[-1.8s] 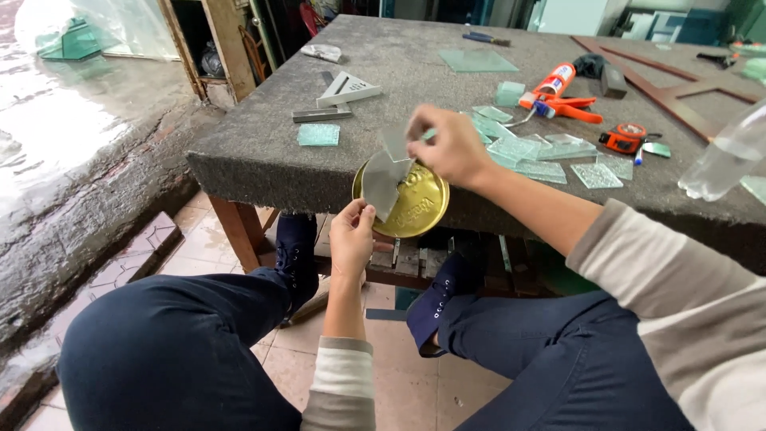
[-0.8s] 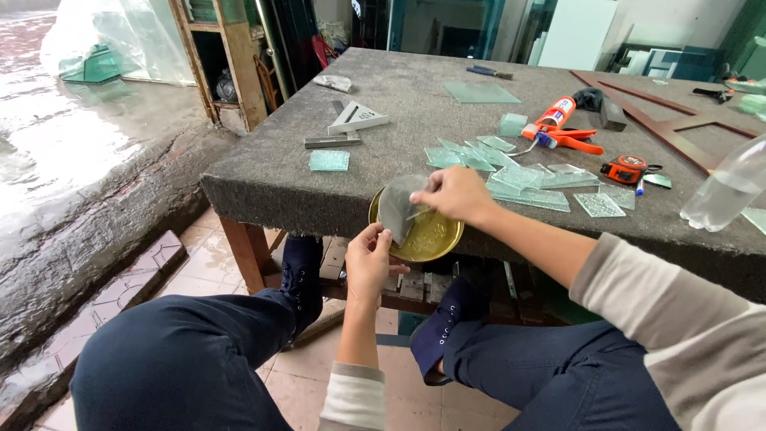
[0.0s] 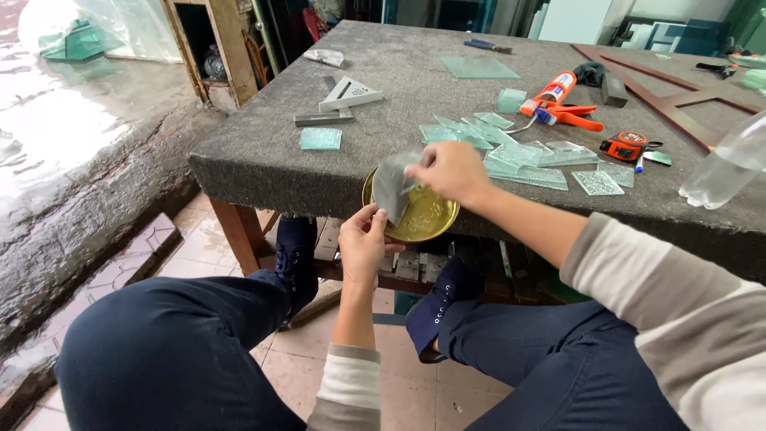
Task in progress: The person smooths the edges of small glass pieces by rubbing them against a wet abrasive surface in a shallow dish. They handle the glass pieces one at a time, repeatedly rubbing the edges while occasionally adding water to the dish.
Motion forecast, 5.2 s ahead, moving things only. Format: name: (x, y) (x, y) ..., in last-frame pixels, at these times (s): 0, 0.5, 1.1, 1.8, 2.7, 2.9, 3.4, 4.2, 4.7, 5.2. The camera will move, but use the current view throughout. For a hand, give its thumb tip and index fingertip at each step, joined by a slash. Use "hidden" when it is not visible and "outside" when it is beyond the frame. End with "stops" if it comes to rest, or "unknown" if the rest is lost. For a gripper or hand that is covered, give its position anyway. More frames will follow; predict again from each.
small square patterned glass piece: (409, 176) (410, 177) (406, 187) (407, 187) (408, 184) (411, 175) (409, 172) (412, 187) (407, 192) (412, 181)

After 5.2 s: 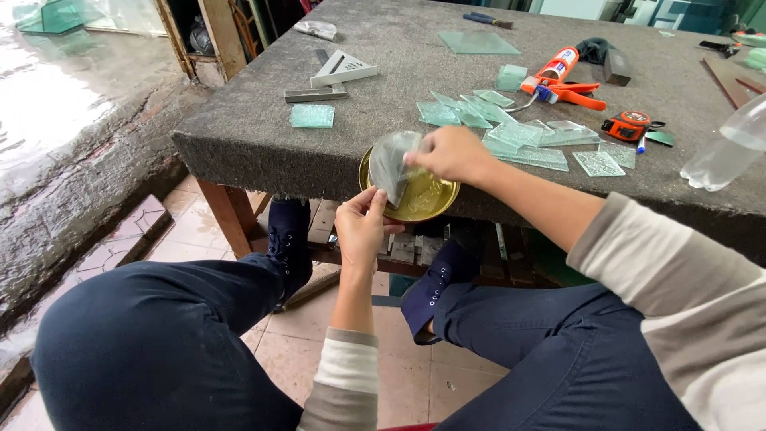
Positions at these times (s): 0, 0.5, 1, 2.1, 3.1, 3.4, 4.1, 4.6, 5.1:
small square patterned glass piece: (409, 162) (410, 153) (404, 157) (392, 163) (392, 164) (399, 162) stops
left hand: (379, 190)/(375, 187) (378, 191)/(375, 188) (377, 191)/(374, 188) (360, 186)/(366, 181) stops
right hand: (401, 160)/(423, 170) (407, 155)/(423, 167) (399, 159)/(420, 174) (405, 160)/(405, 160) (403, 161)/(398, 161) (410, 157)/(405, 156) stops

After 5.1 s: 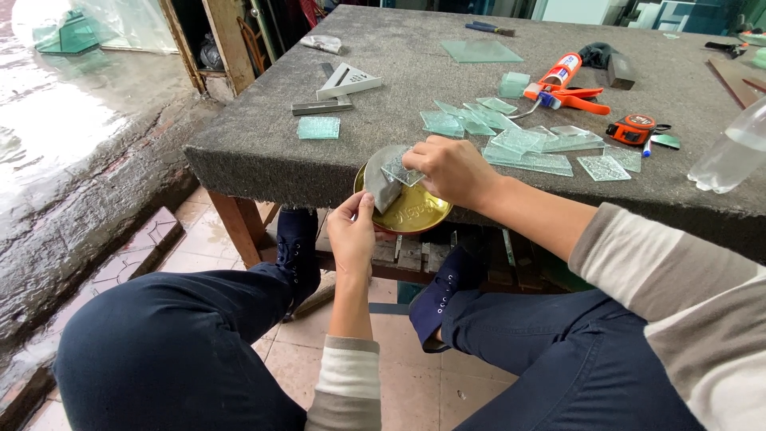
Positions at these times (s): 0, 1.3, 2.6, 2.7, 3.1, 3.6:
right hand: (415, 176)/(411, 168) (415, 177)/(411, 169) (422, 175)/(414, 173) (431, 162)/(418, 161) (429, 166)/(421, 164) (434, 168)/(423, 165)

